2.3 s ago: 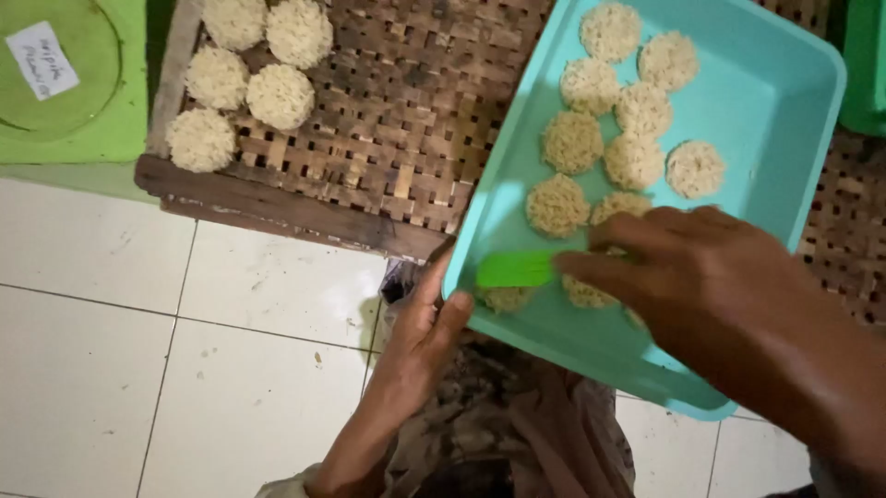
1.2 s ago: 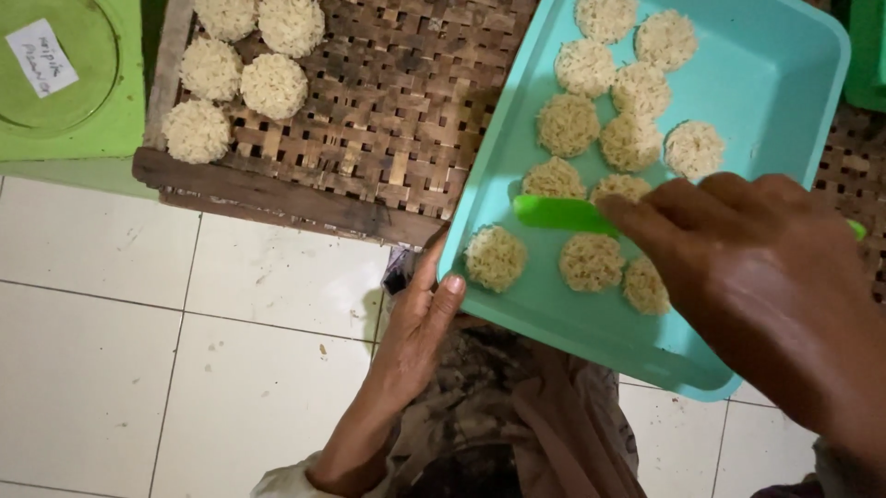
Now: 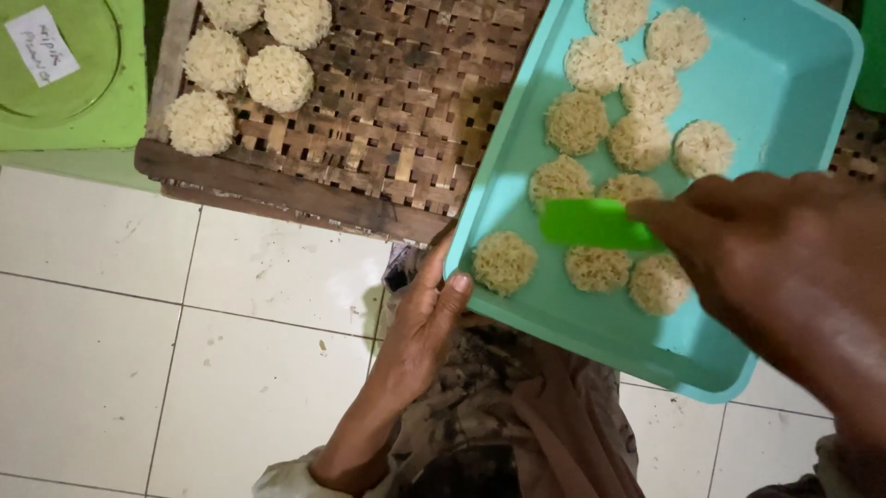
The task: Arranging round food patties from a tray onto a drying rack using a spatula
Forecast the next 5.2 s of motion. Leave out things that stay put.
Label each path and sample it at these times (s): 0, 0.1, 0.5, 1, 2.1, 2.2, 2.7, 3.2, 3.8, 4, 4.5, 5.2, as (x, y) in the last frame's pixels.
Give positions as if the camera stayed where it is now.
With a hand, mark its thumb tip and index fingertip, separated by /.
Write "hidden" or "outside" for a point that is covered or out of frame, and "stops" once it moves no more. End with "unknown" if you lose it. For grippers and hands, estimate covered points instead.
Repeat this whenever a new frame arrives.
green plastic spatula: (616, 225) (609, 238) (571, 205) (542, 252) (558, 238) (563, 237) outside outside outside outside outside outside
turquoise plastic tray: (659, 172) (659, 170) (657, 168) (655, 172) (659, 170) (660, 166) (640, 181) (612, 93) (606, 40) (602, 40) stops
round rice patty: (504, 263) (504, 263) (504, 263) (504, 263) (493, 264) (497, 262) outside outside outside outside outside outside
left hand: (463, 279)/(468, 219) (462, 278)/(465, 221) (462, 279)/(466, 222) (461, 279)/(467, 220) (458, 281)/(470, 215) (458, 278)/(470, 212) (426, 204)/(426, 146) (504, 186)/(502, 136) (461, 137)/(461, 93) (460, 131)/(456, 86) stops
right hand: (685, 250)/(653, 204) (689, 272)/(636, 214) (649, 219)/(594, 183) (631, 277)/(569, 249) (572, 220)/(561, 216) (590, 215)/(565, 208) outside outside outside outside outside outside

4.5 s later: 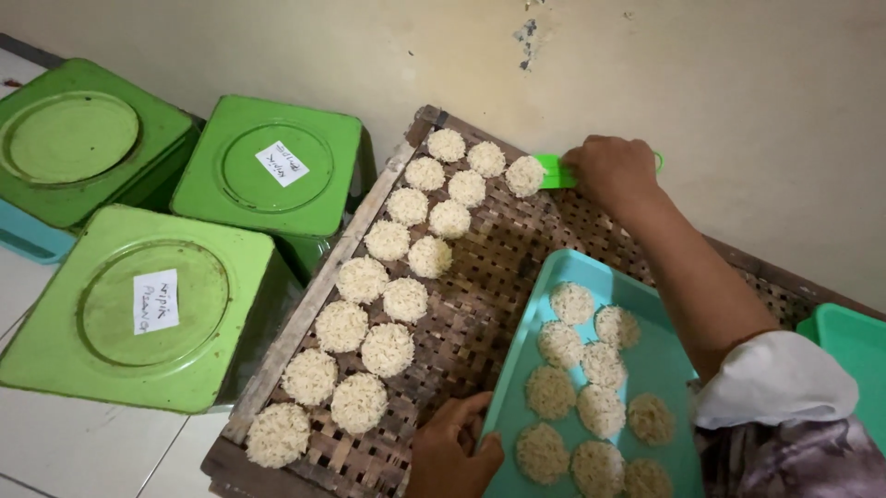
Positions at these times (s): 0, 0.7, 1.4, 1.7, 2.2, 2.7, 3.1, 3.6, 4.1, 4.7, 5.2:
green plastic spatula: (556, 172) (576, 161) (538, 156) (528, 161) (522, 160) (561, 148) (584, 182) (654, 321) (627, 438) (629, 426) (621, 471)
turquoise plastic tray: (598, 397) (599, 397) (604, 395) (601, 395) (600, 396) (601, 402) (603, 404) (618, 443) (628, 462) (640, 455) (644, 458)
left hand: (492, 442)/(490, 400) (493, 443)/(489, 401) (496, 444)/(495, 406) (496, 445)/(495, 403) (495, 445)/(495, 406) (494, 446)/(495, 406) (493, 447)/(493, 407) (509, 441)/(500, 397) (484, 485)/(488, 437) (487, 495)/(491, 448) outside/(490, 449)
right hand: (578, 170)/(574, 171) (593, 172)/(594, 165) (566, 157)/(553, 142) (572, 160)/(550, 148) (562, 143)/(538, 134) (607, 146)/(586, 136) (605, 194)/(603, 182) (716, 354)/(692, 312) (676, 464)/(649, 429) (722, 441)/(674, 418) outside/(652, 464)

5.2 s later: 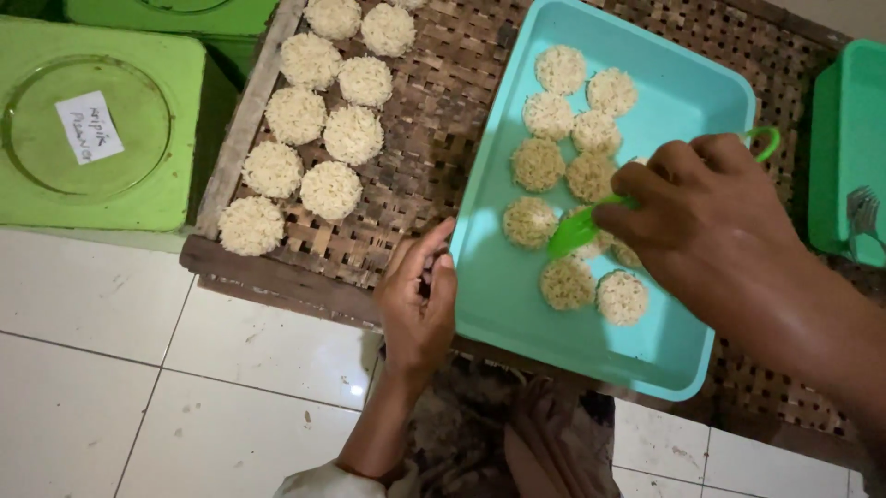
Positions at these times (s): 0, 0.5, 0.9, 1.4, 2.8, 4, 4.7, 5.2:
green plastic spatula: (581, 225) (590, 183) (560, 202) (592, 181) (529, 273) (601, 196) (553, 221) (565, 232)
turquoise plastic tray: (602, 202) (602, 204) (599, 204) (598, 204) (608, 206) (615, 207) stops
round rice patty: (529, 223) (529, 223) (529, 223) (529, 223) (499, 300) stops
right hand: (642, 239)/(611, 211) (673, 194)/(629, 160) (653, 209)/(598, 184) (671, 178)/(626, 153) (625, 268)/(558, 256) (661, 195)/(632, 170) (643, 232)/(581, 199) (633, 232)/(582, 210)

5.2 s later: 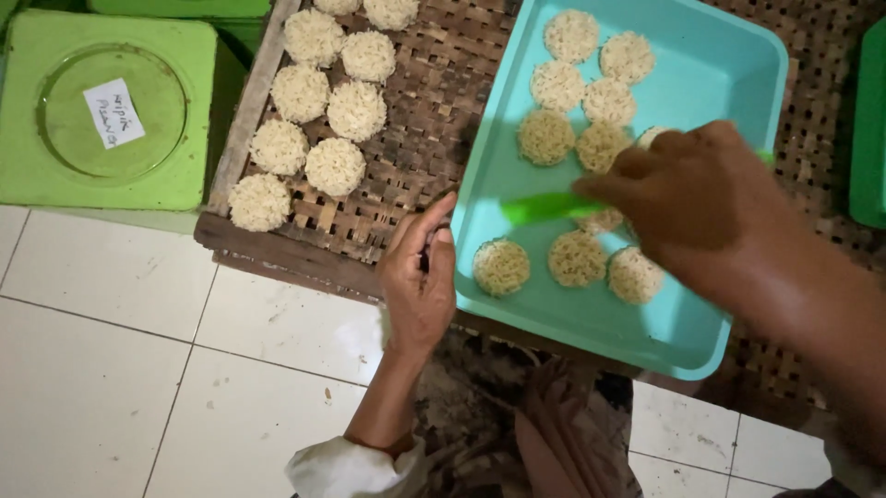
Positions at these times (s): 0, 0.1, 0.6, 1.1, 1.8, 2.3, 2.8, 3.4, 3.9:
green plastic spatula: (565, 205) (537, 237) (586, 255) (608, 153) (558, 190) (602, 171) (559, 206) (589, 100) outside
turquoise plastic tray: (617, 177) (619, 177) (621, 179) (623, 180) (624, 182) (616, 178) (620, 175) (587, 162) (558, 127)
round rice patty: (501, 267) (501, 267) (501, 267) (501, 267) (501, 267) (501, 267) (498, 235) (529, 95) outside
left hand: (447, 233)/(448, 197) (449, 232)/(447, 196) (448, 235)/(448, 197) (446, 232)/(449, 198) (455, 230)/(455, 198) (452, 225)/(449, 193) (451, 224)/(452, 193) (444, 221)/(453, 194) (435, 208)/(446, 191)
right hand: (635, 201)/(582, 181) (652, 251)/(580, 233) (689, 239)/(604, 225) (698, 150)/(641, 120) (622, 102)/(623, 180) (684, 167)/(628, 142) (594, 180)/(568, 184) (611, 76)/(587, 93) outside

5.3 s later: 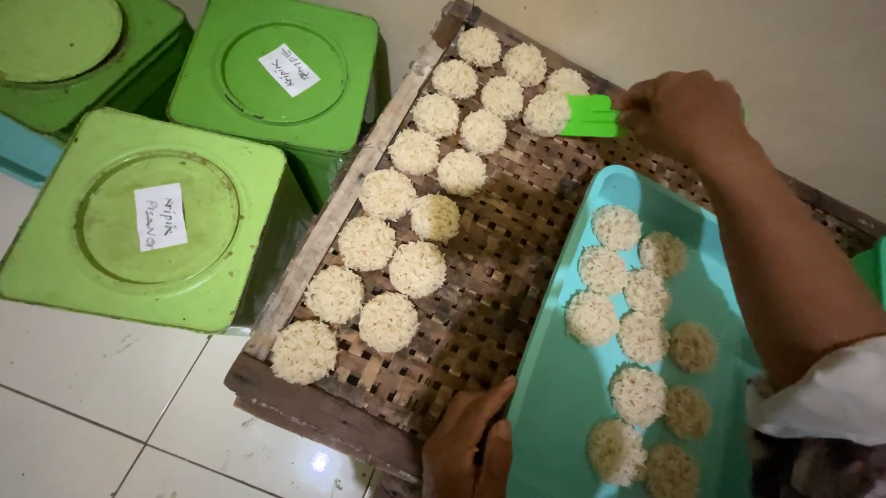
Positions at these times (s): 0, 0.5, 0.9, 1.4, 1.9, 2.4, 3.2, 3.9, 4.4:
green plastic spatula: (595, 116) (606, 117) (598, 101) (576, 100) (690, 289) (674, 313) (606, 313) (676, 320) (662, 313)
turquoise plastic tray: (634, 353) (634, 358) (634, 354) (629, 359) (659, 399) (661, 415) (665, 415) stops
left hand: (506, 425)/(512, 388) (505, 432)/(513, 390) (506, 431)/(515, 390) (504, 432)/(510, 391) (516, 431)/(516, 387) (518, 435)/(518, 394) stops
right hand: (628, 119)/(627, 104) (637, 113)/(637, 106) (631, 92)/(625, 84) (609, 87)/(596, 80) (770, 301)/(732, 276) (735, 335)/(701, 300) (676, 336)/(630, 303) (747, 339)/(704, 306) (708, 320)/(684, 305)

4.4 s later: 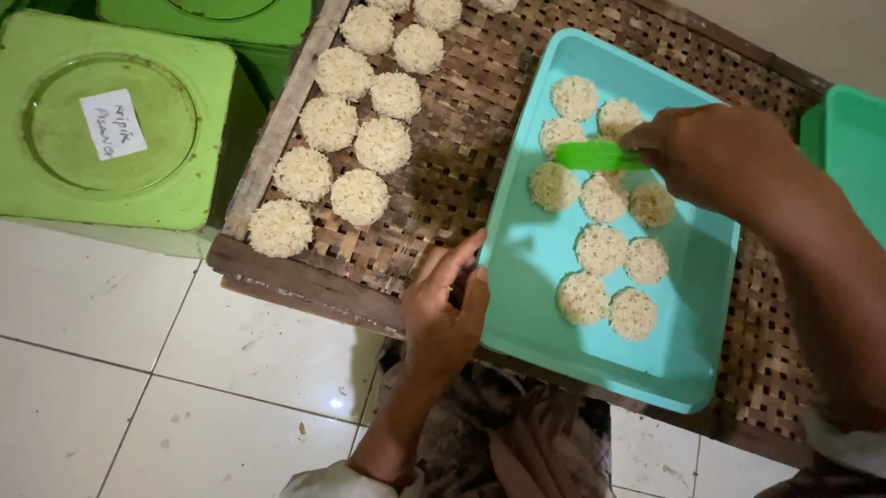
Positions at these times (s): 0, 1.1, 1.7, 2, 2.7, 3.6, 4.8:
green plastic spatula: (609, 156) (600, 167) (568, 204) (563, 212) (596, 193) (559, 228) (562, 222)
turquoise plastic tray: (612, 224) (618, 224) (627, 222) (630, 227) (644, 233) (635, 234) (632, 237)
right hand: (649, 152)/(629, 146) (651, 164)/(631, 150) (641, 200)/(593, 188) (641, 223)/(585, 203) (669, 161)/(626, 167) (629, 208)/(576, 201) (640, 235)/(584, 202)

